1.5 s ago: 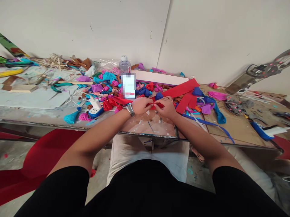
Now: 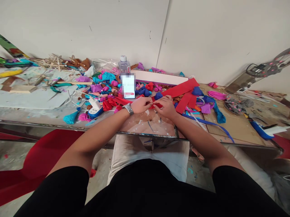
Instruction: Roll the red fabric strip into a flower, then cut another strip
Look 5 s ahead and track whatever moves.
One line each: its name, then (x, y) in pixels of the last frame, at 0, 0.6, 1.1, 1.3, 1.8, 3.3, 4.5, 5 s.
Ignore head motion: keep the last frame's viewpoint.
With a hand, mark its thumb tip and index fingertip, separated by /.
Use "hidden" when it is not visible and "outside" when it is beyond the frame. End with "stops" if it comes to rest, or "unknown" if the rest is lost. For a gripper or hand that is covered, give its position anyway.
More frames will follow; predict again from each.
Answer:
left hand: (153, 104)/(150, 107) (153, 104)/(151, 106) (154, 105)/(153, 106) (154, 105)/(153, 106) (151, 107)/(151, 107) (150, 106)/(148, 107) (146, 103)/(146, 103) (148, 105)/(148, 107)

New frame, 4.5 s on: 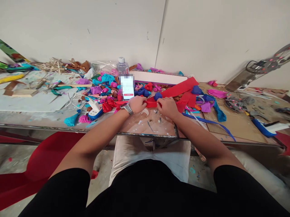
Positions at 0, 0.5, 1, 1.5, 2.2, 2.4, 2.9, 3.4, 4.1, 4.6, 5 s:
left hand: (145, 103)/(145, 103) (147, 106)/(148, 107) (146, 105)/(146, 106) (151, 108)/(148, 109) (150, 107)/(149, 110) (149, 107)/(149, 110) (149, 107)/(150, 110) (151, 104)/(148, 109) stops
right hand: (158, 104)/(158, 104) (155, 106)/(154, 107) (156, 106)/(156, 107) (153, 107)/(153, 108) (153, 106)/(152, 107) stops

